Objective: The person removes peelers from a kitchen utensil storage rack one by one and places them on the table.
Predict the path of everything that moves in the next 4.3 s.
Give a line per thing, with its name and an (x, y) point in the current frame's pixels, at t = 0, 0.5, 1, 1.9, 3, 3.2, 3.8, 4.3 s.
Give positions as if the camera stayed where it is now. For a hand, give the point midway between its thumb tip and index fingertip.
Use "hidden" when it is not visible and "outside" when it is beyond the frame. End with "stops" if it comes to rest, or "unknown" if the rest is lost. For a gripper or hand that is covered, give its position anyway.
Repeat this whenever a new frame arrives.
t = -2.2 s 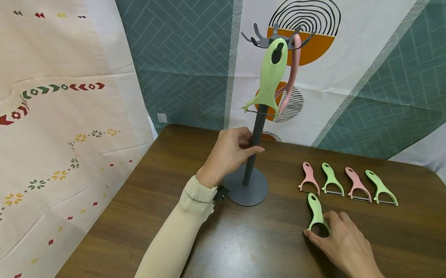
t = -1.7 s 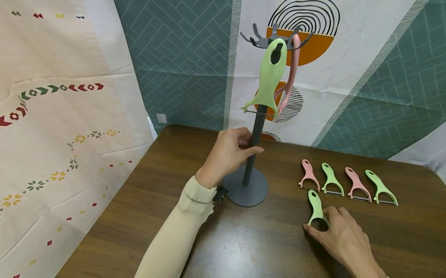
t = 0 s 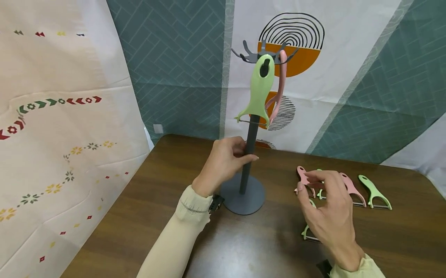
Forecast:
pink Y-shaped peeler: (282, 87) (282, 87) (282, 87) (282, 87) (284, 85) (287, 83) (295, 78) (299, 83)
right hand: (302, 179) (282, 162) (265, 146) (280, 104) (271, 102) (273, 101) (283, 96) (287, 100)

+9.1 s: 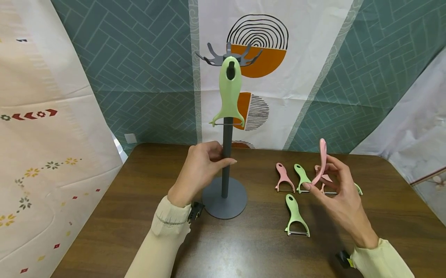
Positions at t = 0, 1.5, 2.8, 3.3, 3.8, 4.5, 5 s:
pink Y-shaped peeler: (323, 164) (330, 183) (331, 204) (328, 211) (326, 215) stops
right hand: (314, 172) (320, 188) (319, 206) (317, 213) (316, 218) stops

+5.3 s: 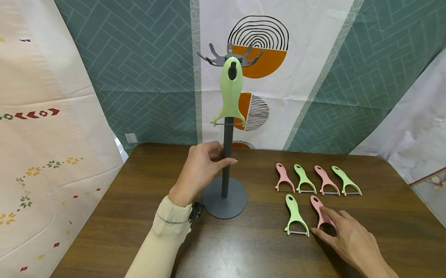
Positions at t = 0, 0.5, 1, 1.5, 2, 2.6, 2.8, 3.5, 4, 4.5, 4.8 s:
left hand: (229, 161) (230, 161) (232, 157) (230, 145) (231, 149) (231, 149) (231, 150) (230, 151) stops
right hand: (314, 219) (316, 216) (320, 208) (317, 202) (311, 192) (297, 176) (292, 170) (277, 155) (266, 145) (256, 136) (249, 132)

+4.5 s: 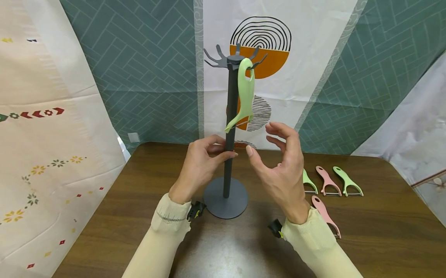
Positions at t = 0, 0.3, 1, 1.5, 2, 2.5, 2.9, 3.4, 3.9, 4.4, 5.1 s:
light green Y-shaped peeler: (245, 95) (245, 95) (245, 95) (245, 95) (248, 96) (249, 96) (251, 94) (254, 90) (261, 94) (273, 101) (289, 113)
right hand: (258, 136) (252, 132) (237, 120) (235, 116) (236, 115) (240, 114) (239, 113) (240, 110) (245, 113) (257, 119) (274, 129)

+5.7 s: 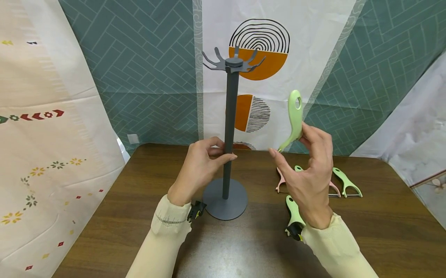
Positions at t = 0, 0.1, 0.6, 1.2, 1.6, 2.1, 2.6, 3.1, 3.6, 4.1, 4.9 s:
light green Y-shaped peeler: (295, 123) (298, 125) (305, 133) (312, 141) (320, 146) (324, 150) (331, 156) (335, 161) (338, 166) (345, 171) (352, 180)
right hand: (282, 135) (284, 137) (293, 145) (300, 153) (308, 159) (314, 163) (320, 168) (325, 172) (330, 176) (338, 180) (346, 188)

